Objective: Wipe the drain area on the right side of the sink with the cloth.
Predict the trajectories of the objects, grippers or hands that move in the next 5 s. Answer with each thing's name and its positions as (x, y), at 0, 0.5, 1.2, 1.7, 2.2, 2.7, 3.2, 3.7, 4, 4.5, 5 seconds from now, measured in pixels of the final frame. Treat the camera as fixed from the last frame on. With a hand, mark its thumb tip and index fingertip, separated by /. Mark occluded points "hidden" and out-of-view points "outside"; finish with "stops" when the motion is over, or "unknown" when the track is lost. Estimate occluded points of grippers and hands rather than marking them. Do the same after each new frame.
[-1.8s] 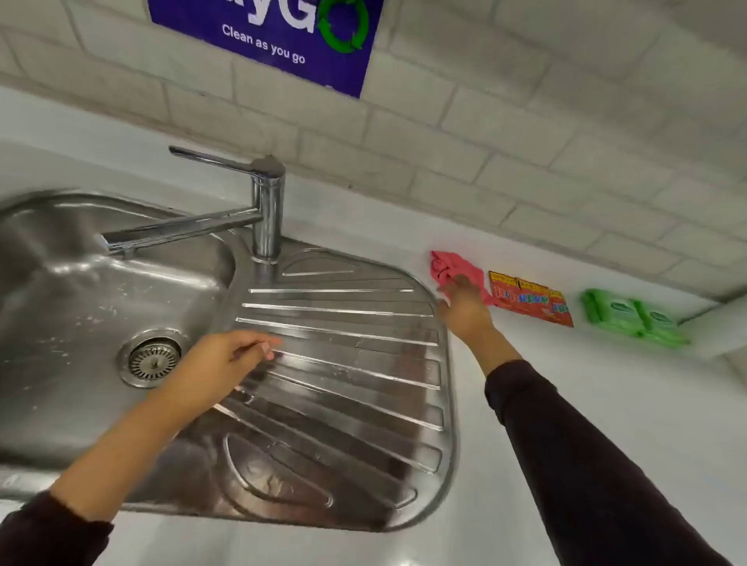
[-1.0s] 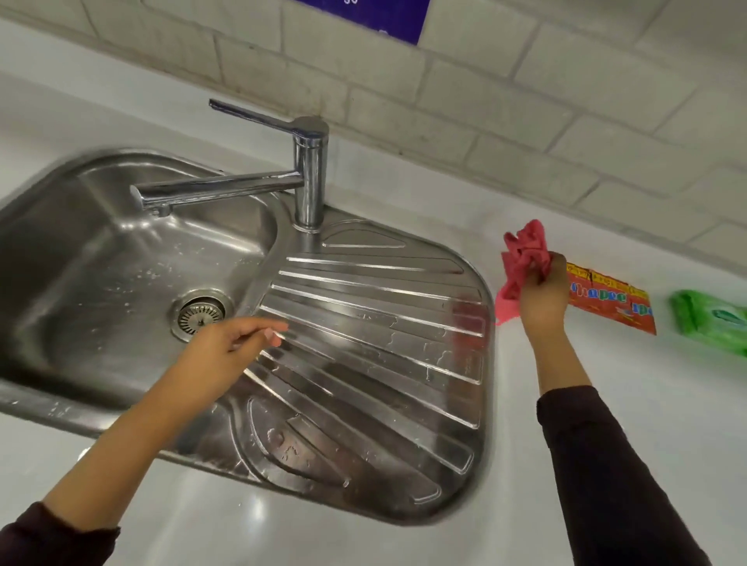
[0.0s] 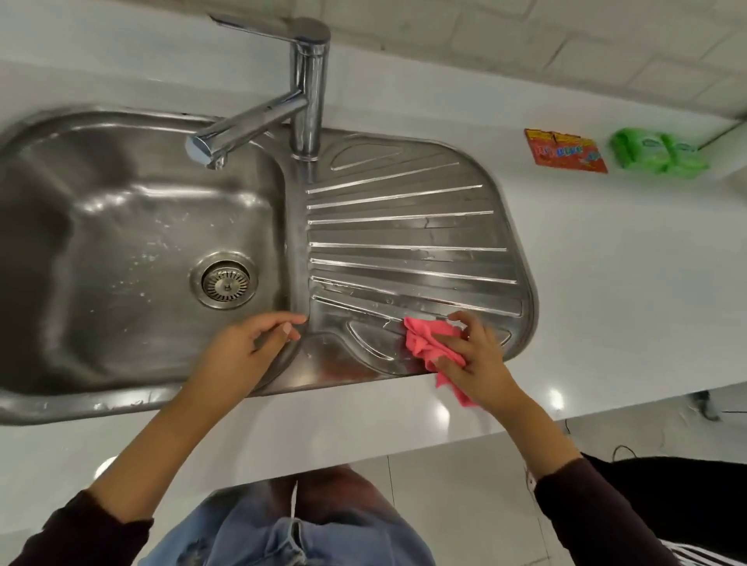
pink cleaning cloth: (434, 348) (409, 342) (277, 305) (390, 354) (289, 359) (365, 337) (486, 322) (420, 305) (364, 294) (263, 287) (316, 292)
left hand: (289, 326)/(309, 319) (282, 329)/(299, 319) (258, 330)/(275, 319) (223, 333)/(240, 320) (214, 331)/(229, 316) (220, 303)/(239, 291) (274, 283)/(295, 272) (265, 274)/(284, 261) (245, 274)/(262, 259) (216, 279)/(234, 264) (223, 274)/(242, 263)
right hand: (432, 355)/(425, 339) (429, 358)/(409, 338) (294, 315)/(284, 307) (406, 361)/(381, 358) (310, 366)/(280, 366) (383, 340)/(362, 328) (495, 341)/(497, 325) (428, 324)/(428, 306) (366, 315)/(365, 291) (274, 304)/(263, 273) (327, 292)/(313, 278)

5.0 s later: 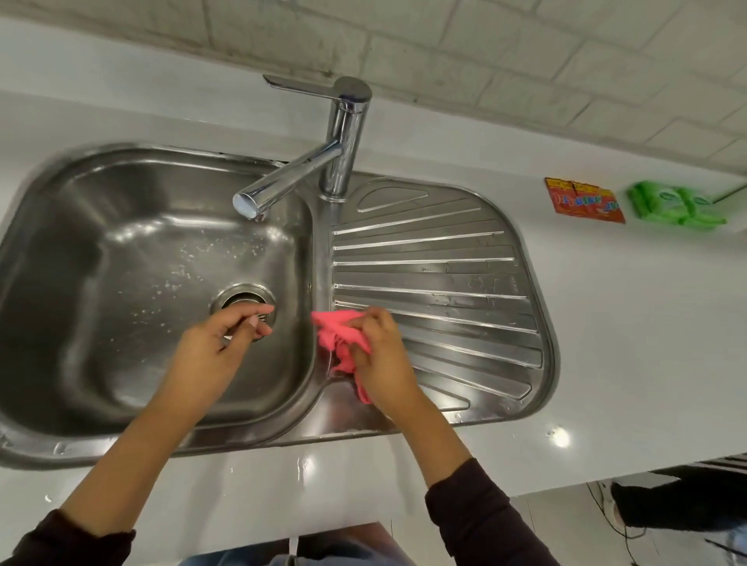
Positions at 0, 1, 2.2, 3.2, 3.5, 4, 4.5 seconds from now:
pink cleaning cloth: (342, 338) (447, 323) (507, 308) (428, 290) (381, 287) (305, 294) (434, 262)
left hand: (254, 320)/(275, 310) (304, 330)/(329, 320) (304, 310)/(329, 301) (312, 310)/(340, 299) (287, 312)/(311, 300) (247, 318)/(266, 306) (283, 298)/(298, 288)
right hand: (353, 340)/(340, 324) (442, 322)/(448, 297) (516, 294)/(515, 278) (420, 285)/(426, 259) (372, 292)/(375, 257) (301, 303)/(285, 275) (449, 251)/(435, 233)

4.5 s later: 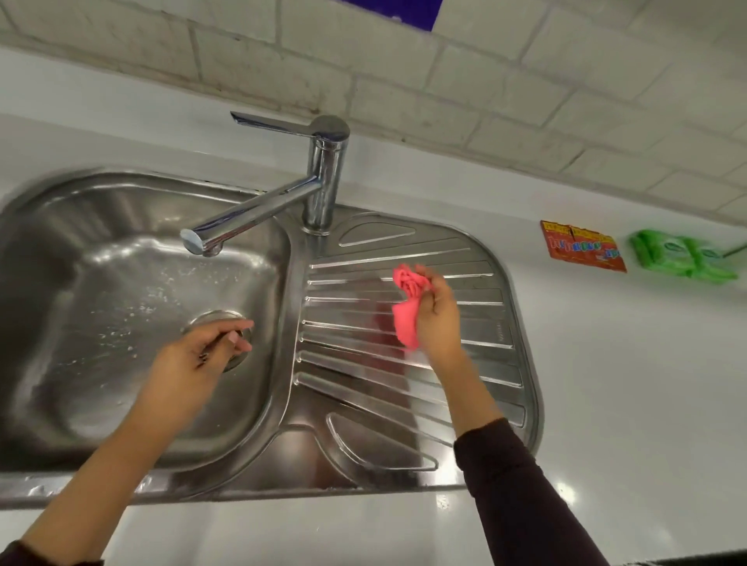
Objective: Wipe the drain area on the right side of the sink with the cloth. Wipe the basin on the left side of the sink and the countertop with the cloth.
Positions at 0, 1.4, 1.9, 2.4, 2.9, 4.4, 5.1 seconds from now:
pink cleaning cloth: (409, 303) (330, 280) (422, 272) (463, 257) (399, 238) (298, 273) (522, 281)
left hand: (235, 335)/(252, 325) (239, 347)/(259, 337) (262, 337)/(285, 326) (285, 334)/(304, 323) (266, 340)/(285, 328) (215, 351)/(231, 340) (342, 366)/(372, 363)
right hand: (425, 294)/(412, 273) (320, 314)/(322, 275) (434, 272)/(425, 266) (453, 259)/(468, 244) (386, 246)/(395, 226) (299, 281)/(290, 269) (529, 282)/(517, 273)

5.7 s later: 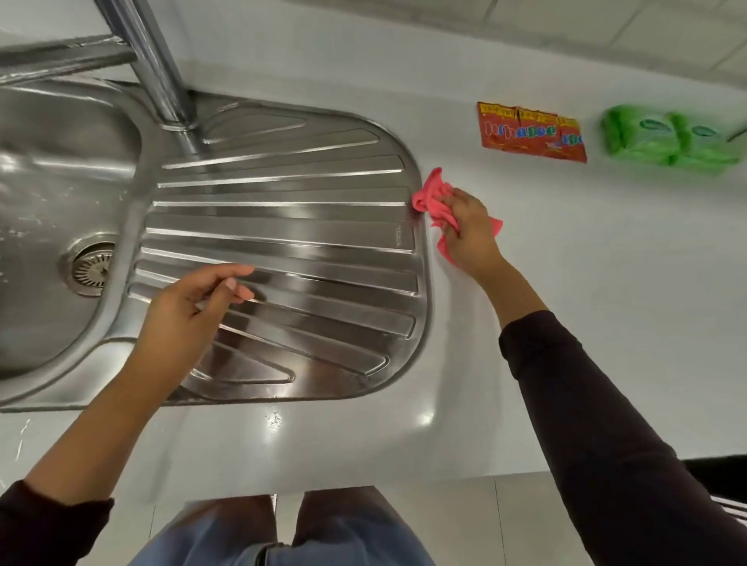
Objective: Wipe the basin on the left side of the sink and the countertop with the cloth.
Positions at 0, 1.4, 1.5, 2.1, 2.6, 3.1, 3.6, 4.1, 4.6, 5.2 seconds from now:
pink cleaning cloth: (441, 208) (390, 403) (365, 413) (150, 422) (320, 419) (333, 402) (98, 389) (18, 377) (141, 437) outside
left hand: (231, 276)/(256, 268) (70, 285)/(89, 279) (67, 282)/(87, 274) (44, 290)/(51, 279) outside outside outside outside outside outside
right hand: (444, 221)/(439, 200) (398, 409)/(400, 375) (375, 411)/(374, 374) (154, 411)/(167, 377) (344, 404)/(322, 384) (317, 408)/(328, 402) (78, 407)/(84, 385) (36, 362)/(29, 337) (127, 436)/(177, 384) outside/(5, 397)

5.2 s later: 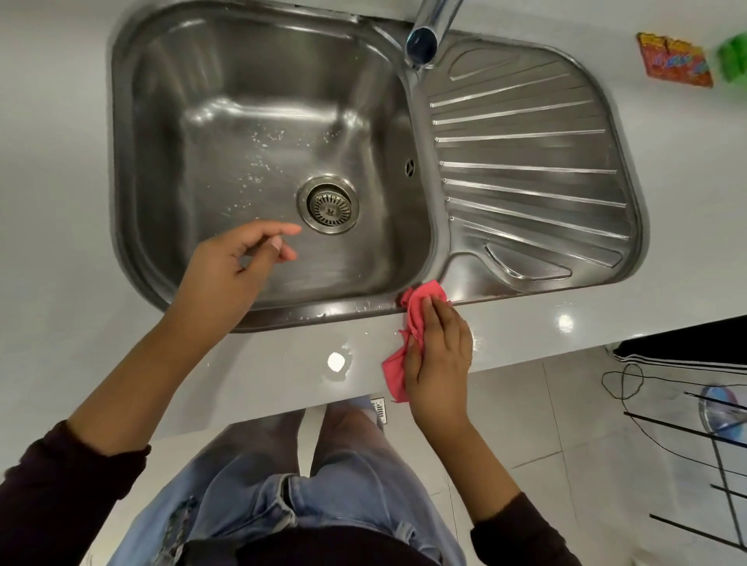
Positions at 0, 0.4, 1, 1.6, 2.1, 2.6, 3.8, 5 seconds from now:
pink cleaning cloth: (413, 333) (370, 313) (426, 345) (345, 341) (323, 305) (359, 334) (252, 375) (118, 386)
left hand: (278, 239)/(301, 227) (246, 244)/(270, 234) (185, 266)/(208, 248) (108, 245)/(131, 232) (99, 233)/(119, 228) (83, 225)/(105, 215) outside/(10, 251) outside
right hand: (417, 332)/(429, 298) (382, 293)/(383, 271) (426, 339)/(418, 300) (337, 352)/(354, 306) (328, 291)/(339, 263) (362, 342)/(360, 329) (247, 391)/(248, 369) (127, 441)/(83, 406)

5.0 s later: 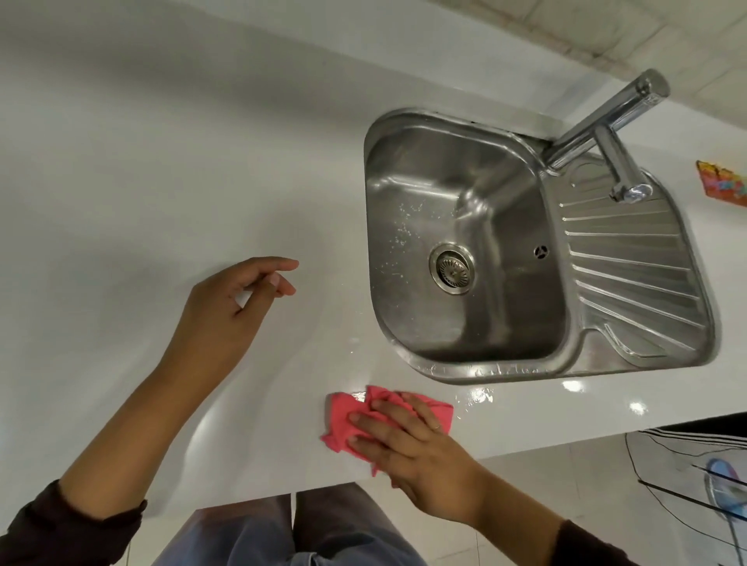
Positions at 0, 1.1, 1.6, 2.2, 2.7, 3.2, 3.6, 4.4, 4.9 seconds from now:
pink cleaning cloth: (371, 420) (381, 292) (256, 319) (325, 183) (270, 211) (298, 137) (392, 197) (593, 348) (587, 361)
left hand: (274, 273)/(300, 265) (258, 195)/(283, 182) (217, 197)/(238, 183) (215, 182)/(237, 169) (212, 170)/(238, 150) (219, 169)/(247, 153) (302, 174)/(328, 166) (465, 308)/(487, 297) (463, 305)/(487, 297)
right hand: (383, 469)/(349, 435) (381, 305)/(379, 266) (253, 367)/(240, 306) (310, 195)/(318, 159) (245, 227)/(243, 187) (288, 162)/(285, 110) (396, 199)/(384, 160) (595, 352)/(579, 342) (595, 363)/(581, 350)

